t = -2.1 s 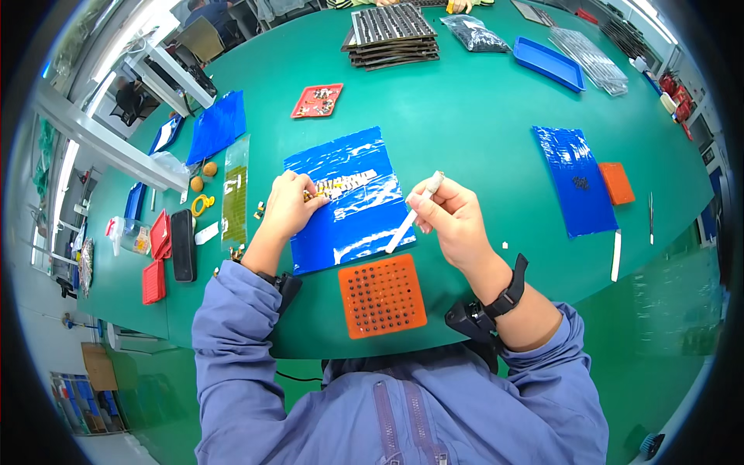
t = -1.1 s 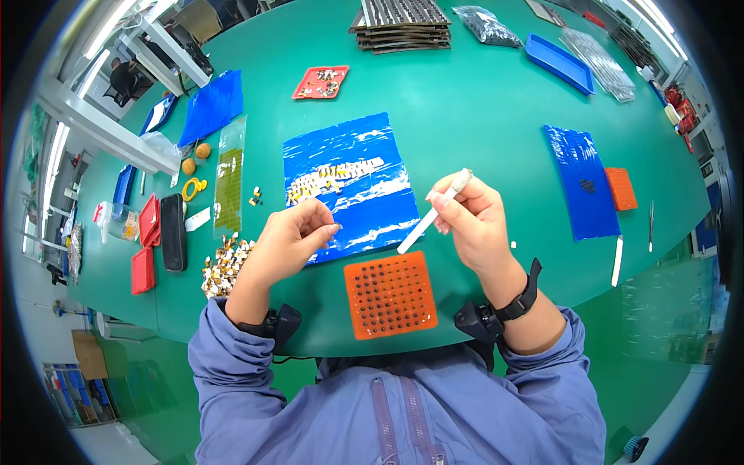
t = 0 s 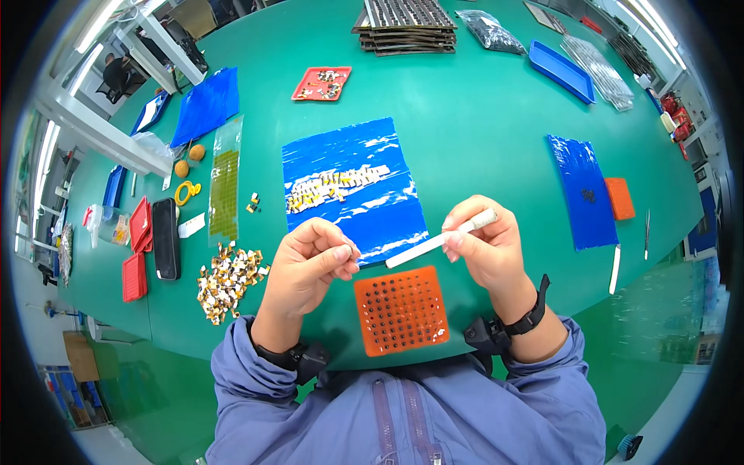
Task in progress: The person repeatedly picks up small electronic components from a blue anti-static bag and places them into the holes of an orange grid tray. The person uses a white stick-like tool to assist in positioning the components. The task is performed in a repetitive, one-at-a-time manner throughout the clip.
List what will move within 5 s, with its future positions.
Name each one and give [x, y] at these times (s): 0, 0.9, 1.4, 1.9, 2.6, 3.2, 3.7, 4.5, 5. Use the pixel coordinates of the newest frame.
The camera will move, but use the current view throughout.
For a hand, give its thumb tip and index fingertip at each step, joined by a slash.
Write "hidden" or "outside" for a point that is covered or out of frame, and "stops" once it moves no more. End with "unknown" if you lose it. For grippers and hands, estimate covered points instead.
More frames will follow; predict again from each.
white stick tool: [442, 238] [410, 263] [409, 264] [405, 267] [406, 265] [416, 265] [403, 273] [444, 231] [415, 239]
small flex-cable component: [352, 250] [352, 284] [353, 284] [350, 283] [350, 278] [303, 223] hidden hidden hidden
small flex-cable component: [351, 251] [351, 251] [351, 251] [351, 251] [351, 251] [351, 251] [351, 251] [350, 238] [336, 235]
left hand: [342, 249]/[339, 243] [344, 278]/[343, 272] [345, 278]/[344, 273] [342, 278]/[340, 274] [345, 275]/[343, 271] [297, 222]/[295, 219] [249, 248]/[243, 240] [346, 237]/[347, 233] [326, 232]/[336, 236]
right hand: [449, 238]/[450, 228] [427, 263]/[421, 252] [423, 265]/[420, 254] [421, 268]/[418, 256] [419, 263]/[417, 257] [400, 271]/[417, 268] [389, 290]/[408, 275] [438, 224]/[443, 222] [428, 240]/[426, 227]

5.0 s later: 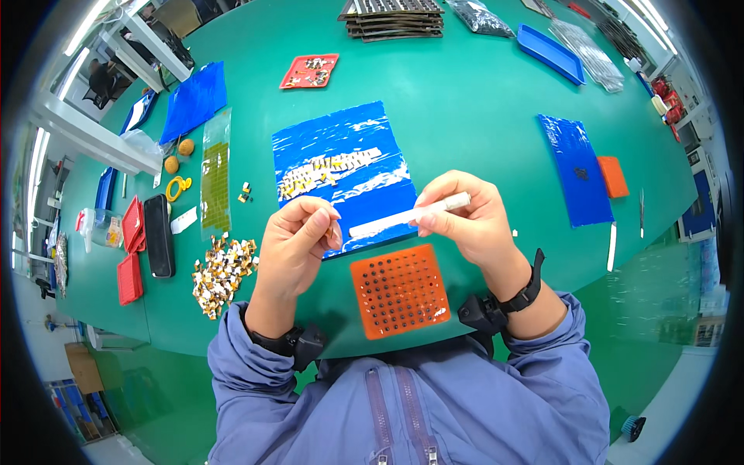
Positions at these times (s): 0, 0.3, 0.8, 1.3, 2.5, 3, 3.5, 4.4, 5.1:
white stick tool: [410, 216] [401, 225] [402, 229] [401, 229] [399, 230] [401, 227] [400, 230] [400, 235] [400, 241]
small flex-cable component: [330, 217] [337, 239] [339, 246] [339, 246] [340, 247] [343, 246] [343, 248] [342, 253] [346, 259]
left hand: [320, 214]/[330, 217] [325, 231]/[335, 224] [332, 243]/[328, 240] [329, 242]/[327, 239] [333, 245]/[326, 241] [334, 244]/[329, 241] [333, 248]/[329, 242] [335, 252]/[327, 245] [340, 263]/[331, 252]
right hand: [424, 216]/[422, 204] [418, 226]/[414, 212] [420, 230]/[413, 216] [420, 229]/[414, 215] [418, 226]/[412, 220] [417, 230]/[413, 217] [417, 229]/[411, 219] [415, 232]/[410, 224] [413, 239]/[413, 231]

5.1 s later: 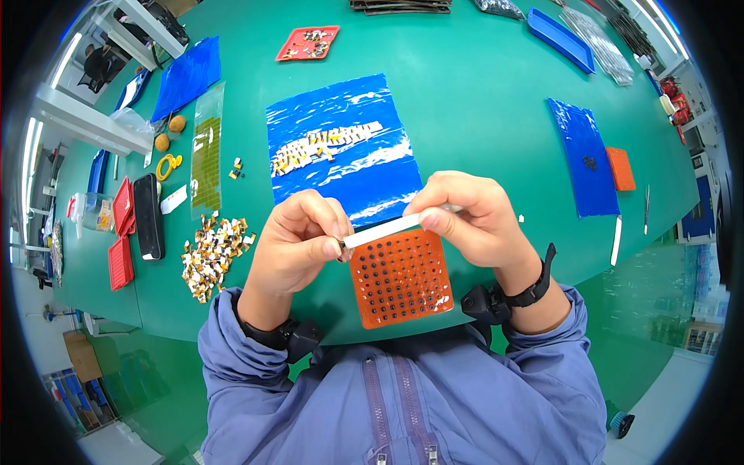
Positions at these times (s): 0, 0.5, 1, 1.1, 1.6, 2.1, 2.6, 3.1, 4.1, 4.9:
white stick tool: [402, 223] [400, 222] [399, 219] [400, 220] [408, 211] [407, 220] [439, 181] [439, 165] [459, 172] [407, 214]
small flex-cable component: [342, 243] [340, 241] [337, 235] [337, 235] [338, 215] [358, 216] [363, 219] [235, 231] hidden hidden
small flex-cable component: hidden hidden hidden hidden hidden hidden hidden hidden [332, 177] [336, 238]
left hand: [334, 246]/[325, 234] [331, 240]/[324, 230] [327, 232]/[323, 225] [328, 232]/[325, 225] [326, 206]/[319, 206] [350, 207]/[345, 204] [361, 212]/[362, 213] [232, 231]/[229, 225] [332, 174]/[325, 174] [325, 237]/[321, 230]
right hand: [416, 221]/[416, 213] [416, 221]/[415, 211] [414, 221]/[415, 212] [414, 220]/[415, 214] [417, 215]/[418, 203] [391, 232]/[412, 225] [432, 174]/[436, 171] [447, 144]/[440, 147] [460, 162]/[462, 165] [425, 222]/[421, 207]

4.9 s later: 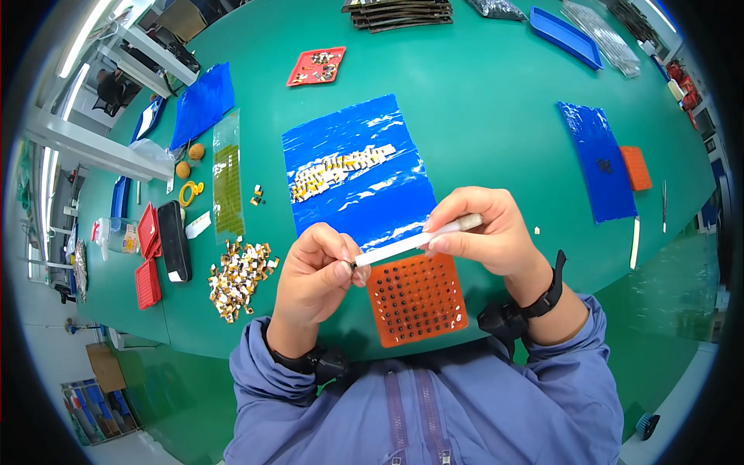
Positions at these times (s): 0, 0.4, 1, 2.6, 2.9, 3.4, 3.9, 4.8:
white stick tool: [418, 239] [415, 243] [416, 252] [407, 251] [407, 249] [460, 158] [442, 167] [451, 170]
small flex-cable component: [352, 265] [353, 268] [354, 281] [381, 250] [383, 254] [372, 231] hidden hidden
left hand: [342, 265]/[338, 257] [344, 266]/[340, 259] [349, 279]/[342, 273] [375, 247]/[375, 243] [378, 249]/[378, 245] [365, 233]/[366, 228] [273, 233]/[266, 224] [336, 217]/[327, 211]
right hand: [436, 246]/[432, 232] [433, 239]/[427, 232] [433, 251]/[431, 239] [391, 260]/[413, 253] [393, 257]/[415, 251] [467, 129]/[463, 146] [444, 139]/[443, 156] [449, 150]/[448, 158]

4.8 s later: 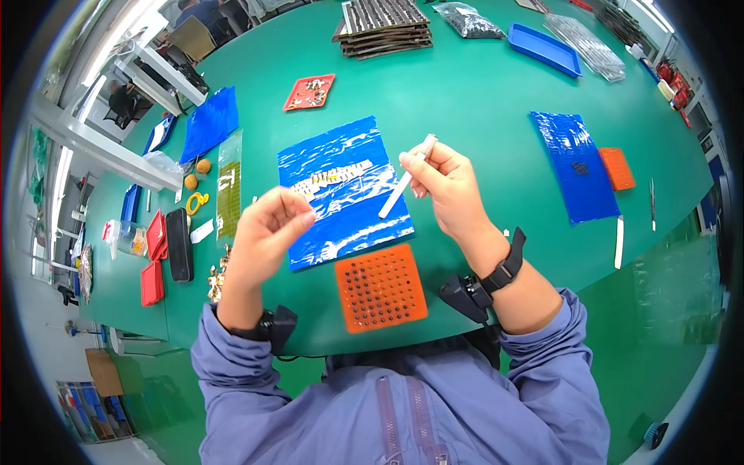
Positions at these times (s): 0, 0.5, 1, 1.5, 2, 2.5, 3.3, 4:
white stick tool: [408, 176] [369, 226] [366, 235] [366, 244] [366, 246] [365, 245] [388, 250] [417, 190]
small flex-cable component: [314, 215] [305, 256] [313, 262] [317, 266] [317, 265] [319, 266] [325, 241] [311, 231]
left hand: [312, 218]/[305, 214] [298, 251]/[296, 248] [304, 259]/[305, 257] [311, 262]/[308, 259] [313, 263]/[309, 260] [314, 266]/[309, 260] [322, 240]/[320, 236] [305, 232]/[302, 230]
right hand: [405, 159]/[406, 165] [385, 226]/[382, 214] [381, 237]/[378, 225] [380, 239]/[378, 233] [381, 244]/[379, 235] [379, 243]/[375, 232] [375, 255]/[378, 249] [414, 173]/[413, 179]

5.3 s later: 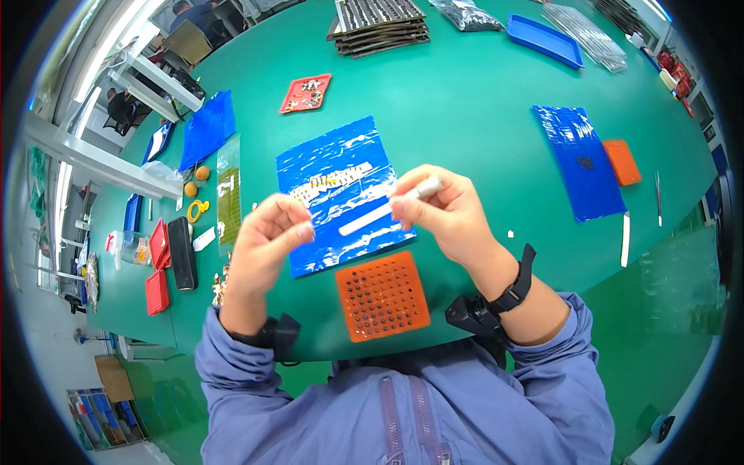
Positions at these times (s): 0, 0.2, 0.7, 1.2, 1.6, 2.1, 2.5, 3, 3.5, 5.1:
white stick tool: [391, 207] [367, 236] [367, 245] [368, 250] [368, 253] [367, 254] [367, 252] [384, 273] [387, 239] [374, 240]
small flex-cable component: [312, 230] [307, 258] [315, 268] [318, 271] [319, 273] [321, 275] [318, 269] [334, 246] [338, 244] hidden
left hand: [306, 229]/[300, 221] [300, 257]/[299, 252] [308, 264]/[306, 261] [311, 269]/[310, 266] [313, 272]/[311, 269] [312, 272]/[310, 269] [313, 267]/[311, 263] [327, 244]/[324, 243] [332, 241]/[333, 236] [302, 262]/[302, 257]
right hand: [395, 204]/[395, 199] [383, 238]/[377, 225] [384, 242]/[379, 234] [381, 245]/[381, 241] [383, 248]/[380, 239] [385, 252]/[378, 237] [384, 246]/[384, 243] [367, 285]/[382, 273] [378, 240]/[386, 234] [392, 244]/[388, 226]

